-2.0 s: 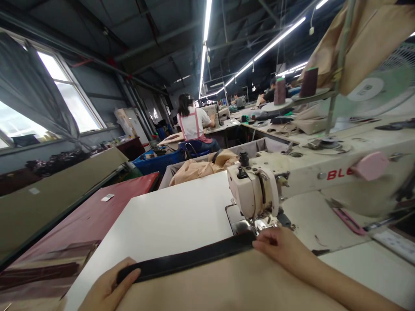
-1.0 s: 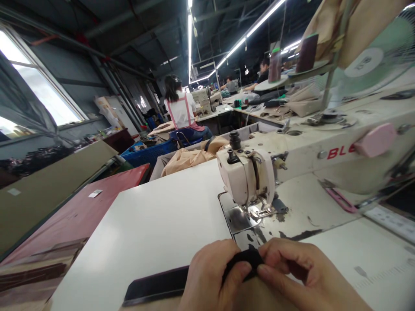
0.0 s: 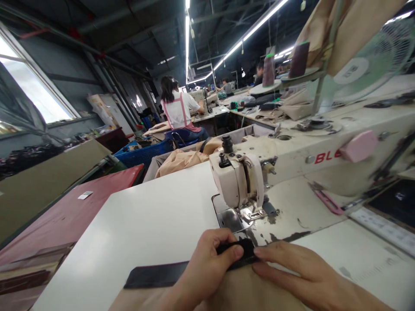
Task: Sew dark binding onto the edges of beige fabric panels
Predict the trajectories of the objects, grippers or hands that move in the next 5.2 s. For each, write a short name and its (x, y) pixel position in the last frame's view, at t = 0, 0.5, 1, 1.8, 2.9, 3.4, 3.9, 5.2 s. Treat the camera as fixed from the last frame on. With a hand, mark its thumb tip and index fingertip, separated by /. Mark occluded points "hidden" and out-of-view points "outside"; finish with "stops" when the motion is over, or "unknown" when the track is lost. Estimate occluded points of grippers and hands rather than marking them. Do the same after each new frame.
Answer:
beige fabric panel with dark binding: (217, 295) (210, 271) (209, 265) (199, 288) (197, 293) (192, 277) (189, 243) (214, 278)
left hand: (241, 250)/(235, 258) (237, 224)/(238, 228) (234, 220)/(235, 219) (204, 256)/(210, 231) outside (240, 251)/(239, 221) (228, 221)/(228, 212) outside/(241, 266)
right hand: (280, 273)/(258, 264) (257, 234)/(247, 238) (255, 229)/(246, 232) (287, 310)/(265, 275) (300, 307)/(284, 302) unknown

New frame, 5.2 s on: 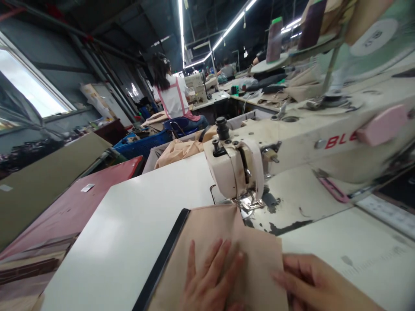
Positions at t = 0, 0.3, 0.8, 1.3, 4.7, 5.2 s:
beige fabric panel with dark binding: (211, 268) (212, 268) (210, 260) (209, 260) hidden (200, 229)
left hand: (239, 305)/(238, 257) (247, 251)/(255, 228) (256, 235)/(253, 238) (252, 231)/(250, 235) unknown
right hand: (266, 269)/(273, 293) (262, 264)/(278, 275) (258, 257)/(271, 270) (257, 258)/(268, 270) unknown

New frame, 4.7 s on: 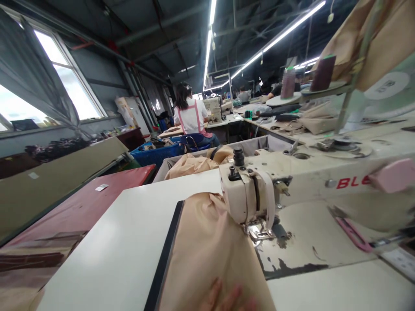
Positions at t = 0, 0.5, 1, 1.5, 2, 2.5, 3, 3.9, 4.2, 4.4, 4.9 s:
beige fabric panel with dark binding: hidden (206, 250) (200, 223) (198, 214) (202, 291) (214, 277) (190, 277) (191, 271) (186, 283) (185, 281) (185, 264)

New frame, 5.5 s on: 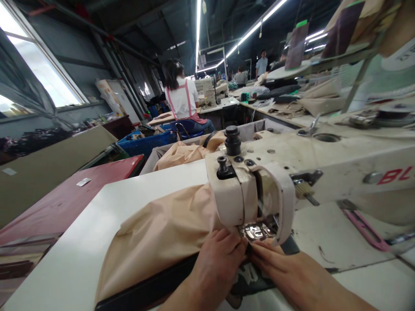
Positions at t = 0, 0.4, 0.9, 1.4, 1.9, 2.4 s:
beige fabric panel with dark binding: (172, 244) (174, 239) (177, 228) (179, 229) (177, 228) (176, 225)
left hand: (247, 252)/(249, 247) (246, 250)/(247, 248) (242, 248)/(250, 249) (247, 256)/(253, 255) (245, 255)/(252, 256) (239, 245)/(242, 249)
right hand: (266, 263)/(245, 258) (272, 267)/(247, 261) (271, 268)/(252, 268) (274, 266)/(257, 269) (275, 262)/(252, 258) (273, 255)/(250, 248)

